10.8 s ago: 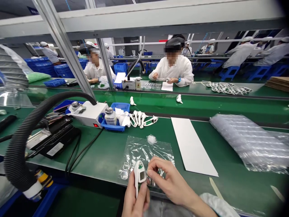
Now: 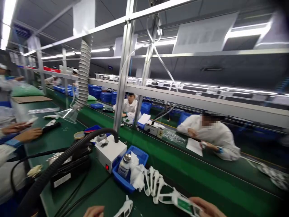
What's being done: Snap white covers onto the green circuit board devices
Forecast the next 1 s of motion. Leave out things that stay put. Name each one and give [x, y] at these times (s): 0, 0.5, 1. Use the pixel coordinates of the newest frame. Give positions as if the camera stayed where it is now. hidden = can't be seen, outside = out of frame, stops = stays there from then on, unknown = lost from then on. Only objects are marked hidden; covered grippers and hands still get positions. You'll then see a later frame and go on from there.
white device shell with green circuit board: [200, 207] outside [185, 212]
white device shell with green circuit board: [166, 198] [175, 195] [173, 201]

